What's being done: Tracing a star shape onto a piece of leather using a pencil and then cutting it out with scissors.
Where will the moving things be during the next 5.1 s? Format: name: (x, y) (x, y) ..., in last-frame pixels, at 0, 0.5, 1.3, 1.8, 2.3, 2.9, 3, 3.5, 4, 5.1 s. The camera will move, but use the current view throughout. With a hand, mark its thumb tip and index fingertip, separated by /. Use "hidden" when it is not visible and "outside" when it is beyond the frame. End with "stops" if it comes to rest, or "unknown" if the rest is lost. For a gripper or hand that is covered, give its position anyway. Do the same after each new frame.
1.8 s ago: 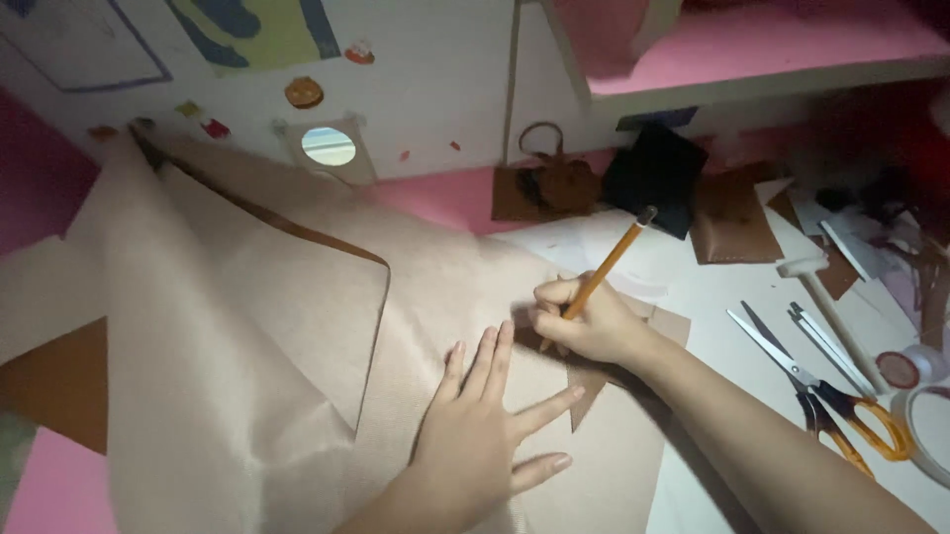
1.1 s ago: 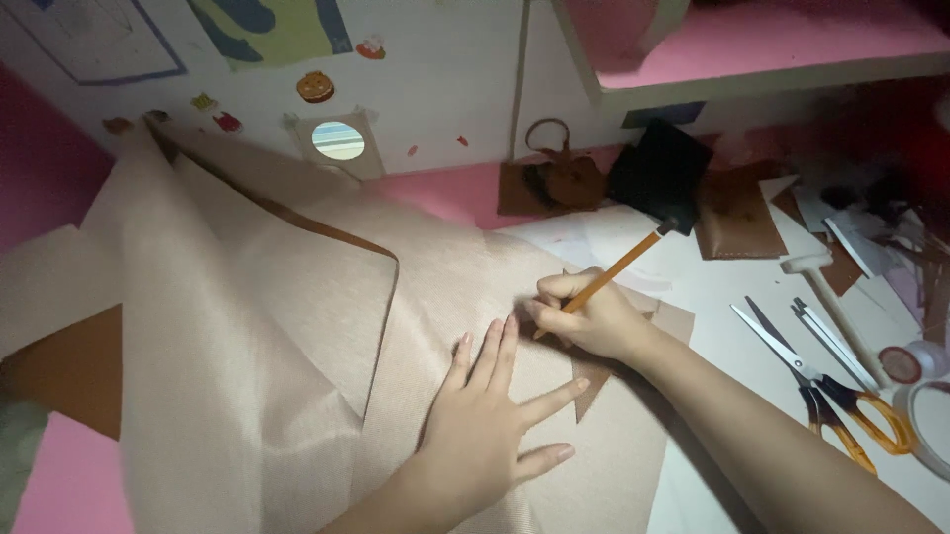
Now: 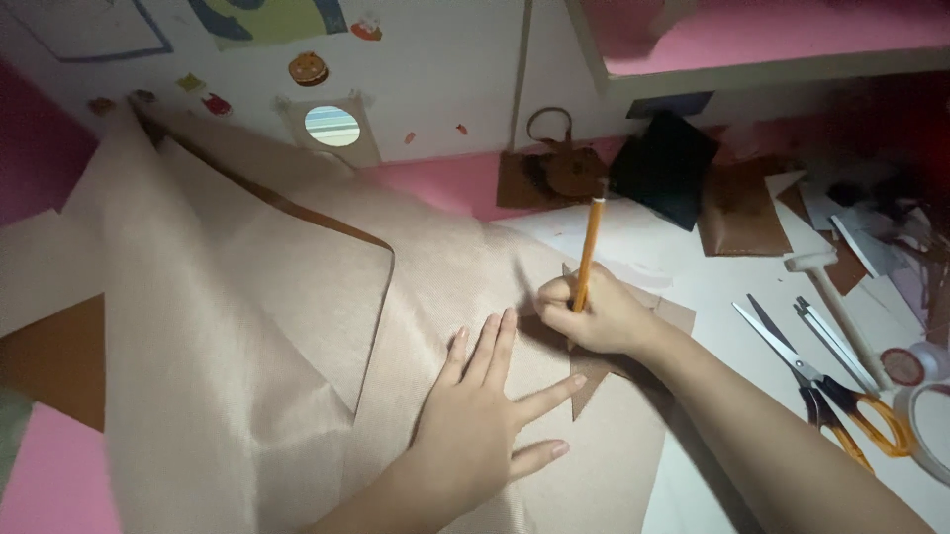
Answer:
orange pencil: (586, 261) (652, 227) (583, 246) (582, 252) (582, 259) (588, 246) (606, 243) (581, 260) stops
right hand: (550, 314)/(576, 320) (581, 207)/(571, 255) (517, 285)/(556, 301) (525, 298)/(553, 305) (504, 290)/(546, 313) (526, 290)/(548, 307) (524, 266)/(557, 290) (502, 296)/(540, 312) (505, 296)/(542, 310) (496, 285)/(540, 306)

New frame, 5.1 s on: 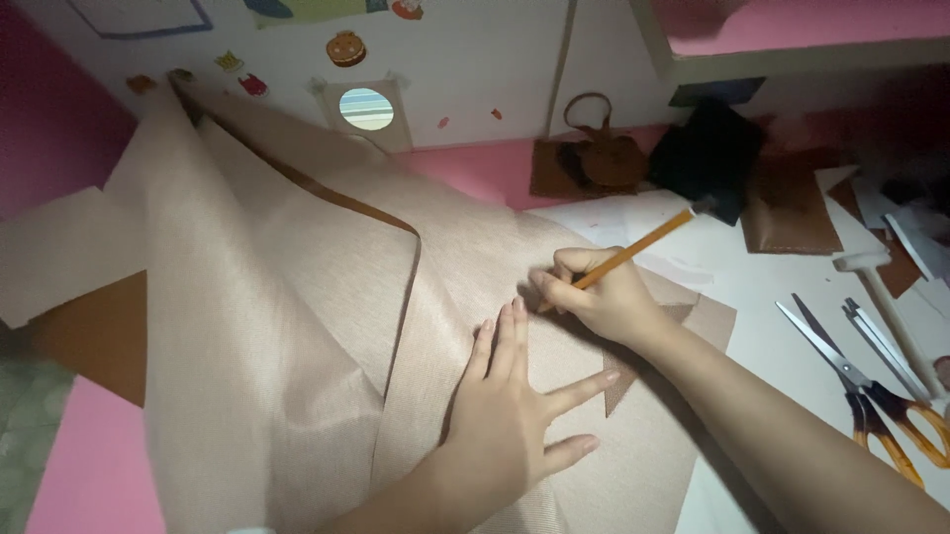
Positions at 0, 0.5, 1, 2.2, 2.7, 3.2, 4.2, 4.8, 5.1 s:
orange pencil: (623, 255) (643, 240) (634, 256) (637, 262) (641, 262) (635, 273) (655, 279) (665, 279) (663, 282)
left hand: (598, 441)/(612, 373) (601, 443)/(614, 371) (601, 446)/(573, 339) (600, 447)/(585, 344) stops
right hand: (532, 276)/(579, 300) (539, 256)/(583, 282) (541, 257)/(576, 280) (556, 274)/(594, 290) (569, 276)/(598, 287) (552, 276)/(592, 298) (568, 276)/(600, 305) (583, 277)/(618, 301) (573, 278)/(609, 304)

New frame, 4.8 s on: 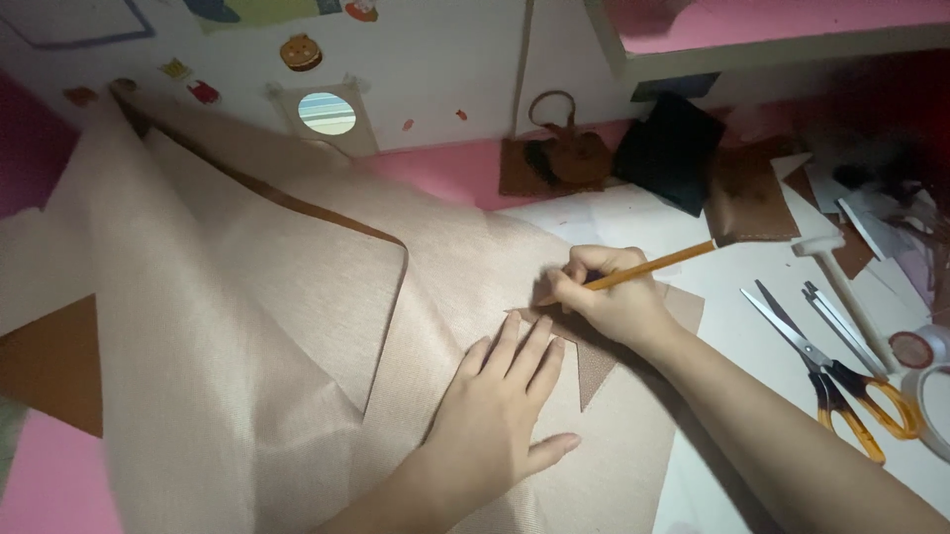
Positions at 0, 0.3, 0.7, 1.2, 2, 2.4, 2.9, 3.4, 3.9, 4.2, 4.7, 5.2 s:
orange pencil: (632, 271) (631, 275) (659, 258) (647, 264) (665, 255) (689, 239) (719, 497) outside outside outside (750, 398) (750, 398)
brown star template: (598, 346) (598, 346) (598, 346) (598, 346) (598, 346) (598, 346) (633, 401) (749, 457) (820, 380) (779, 318) stops
orange-handled scissors: (818, 362) (818, 362) (818, 362) (818, 362) (818, 362) (818, 362) (818, 362) (818, 362) (818, 362) (818, 362) (833, 382) (891, 424)
left hand: (578, 441)/(557, 341) (577, 440)/(558, 341) (578, 441)/(558, 340) (577, 440)/(558, 341) (576, 439)/(557, 341) (577, 440)/(556, 342) (593, 448)/(554, 452) (502, 392)/(477, 401) (497, 386)/(468, 401) (492, 379)/(466, 397) (492, 385)/(480, 393) (504, 401)/(496, 395)
right hand: (553, 274)/(588, 296) (543, 275)/(579, 299) (584, 267)/(593, 289) (573, 275)/(600, 292) (589, 268)/(619, 282) (607, 249)/(634, 267) (629, 445)/(681, 426) (833, 494)/(843, 488) (900, 421)/outside (942, 357)/(938, 352) (865, 427)/(888, 419) (918, 477)/(937, 466)

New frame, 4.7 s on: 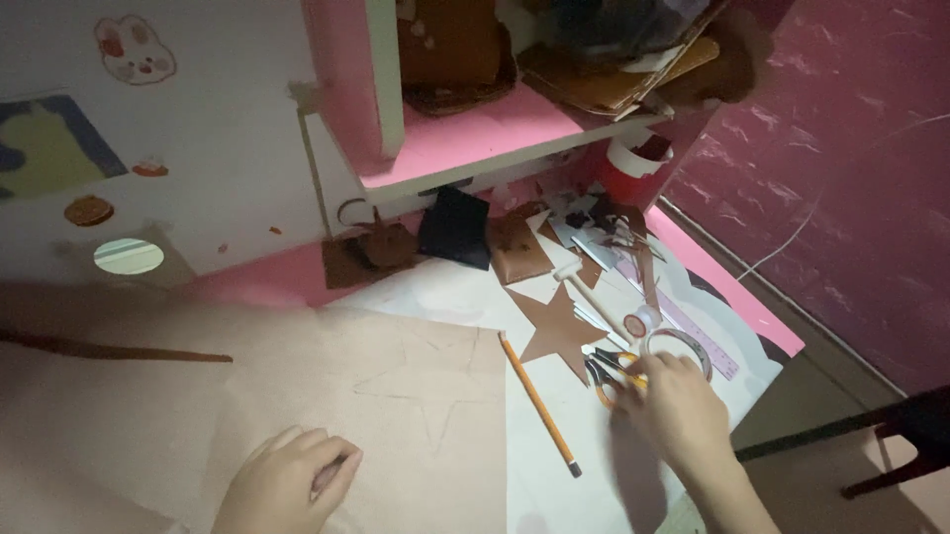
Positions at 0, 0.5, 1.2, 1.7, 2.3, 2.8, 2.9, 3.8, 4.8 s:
orange-handled scissors: (601, 363) (631, 380) (606, 435) (602, 471) (586, 460) (565, 453) (564, 454) (564, 452) (540, 454)
large leather sheet: (193, 430) (193, 430) (193, 430) (193, 430) (193, 430) (193, 430) (193, 430) (213, 470) (209, 459)
left hand: (353, 460)/(345, 472) (363, 469)/(357, 466) outside/(451, 526) outside/(459, 519) outside/(468, 476) (492, 532)/(472, 479) (489, 529)/(471, 482) outside/(479, 517) (485, 517)/(493, 498)
right hand: (618, 388)/(631, 377) (641, 408)/(657, 397) (611, 487)/(609, 474) (613, 513)/(637, 506) (598, 489)/(614, 488) (578, 480)/(608, 456) (578, 480)/(609, 454) (581, 480)/(626, 454) (554, 483)/(591, 458)

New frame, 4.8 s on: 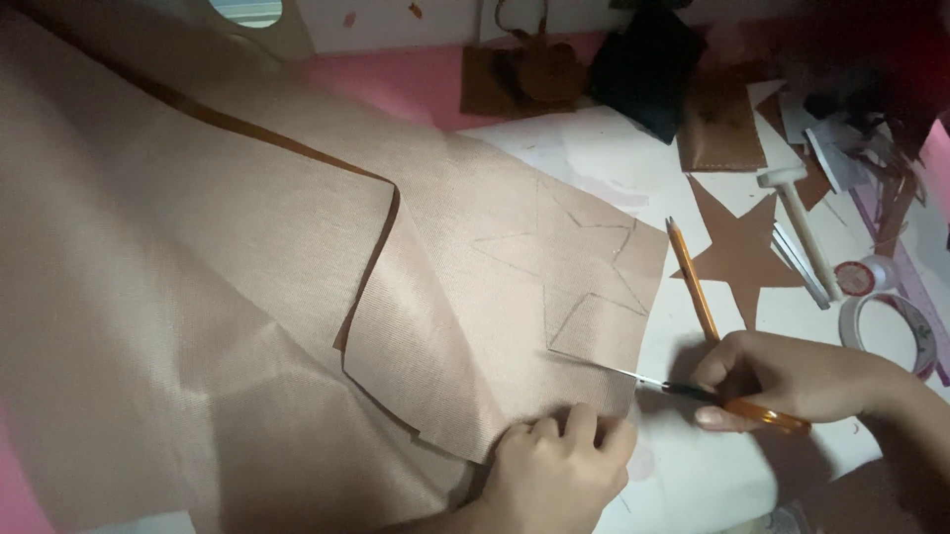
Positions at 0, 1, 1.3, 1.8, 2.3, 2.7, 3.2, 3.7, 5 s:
orange-handled scissors: (671, 387) (651, 388) (630, 377) (595, 366) (567, 358) (546, 350) (538, 343) (539, 343) (628, 407)
large leather sheet: (324, 282) (312, 283) (301, 282) (299, 282) (301, 288) (298, 289) (300, 288) (286, 286) (266, 286)
left hand: (596, 435)/(615, 421) (596, 436)/(602, 452) (612, 423)/(607, 444) (604, 430)/(606, 443) (606, 427)/(607, 441) (608, 432)/(613, 449) (610, 437)/(611, 445) (432, 392)/(407, 397) (454, 400)/(456, 401)
right hand: (689, 429)/(750, 420) (655, 428)/(716, 419) (647, 419)/(704, 409) (616, 401)/(668, 400) (572, 389)/(647, 407) (550, 379)/(612, 381) (538, 371)/(606, 364) (545, 372)/(610, 372) (655, 440)/(603, 467)

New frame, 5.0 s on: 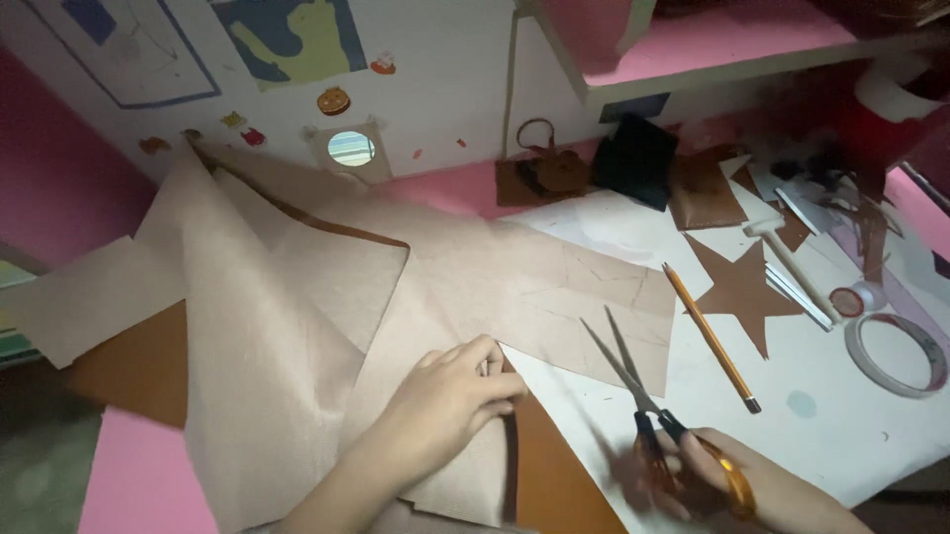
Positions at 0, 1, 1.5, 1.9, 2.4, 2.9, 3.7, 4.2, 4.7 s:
orange-handled scissors: (649, 409) (505, 385) (483, 392) (493, 399) (492, 417) (484, 397) (479, 385) (480, 361) (477, 342)
large leather sheet: (364, 338) (361, 339) (365, 336) (358, 328) (357, 324) (353, 324) (350, 323) (348, 324) (336, 332)
left hand: (509, 405)/(510, 407) (489, 395)/(504, 403) (433, 369)/(435, 379) (429, 396)/(436, 412) (444, 410)/(458, 417) (441, 421)/(452, 425) (433, 421)/(440, 428) (431, 423)/(432, 432) (432, 426)/(437, 436)
right hand: (673, 431)/(637, 466) (505, 380)/(482, 486) (462, 418)/(460, 462) (470, 406)/(449, 434) (476, 428)/(459, 436) (472, 404)/(444, 414) (469, 395)/(474, 456) (474, 373)/(484, 428) (471, 351)/(486, 411)

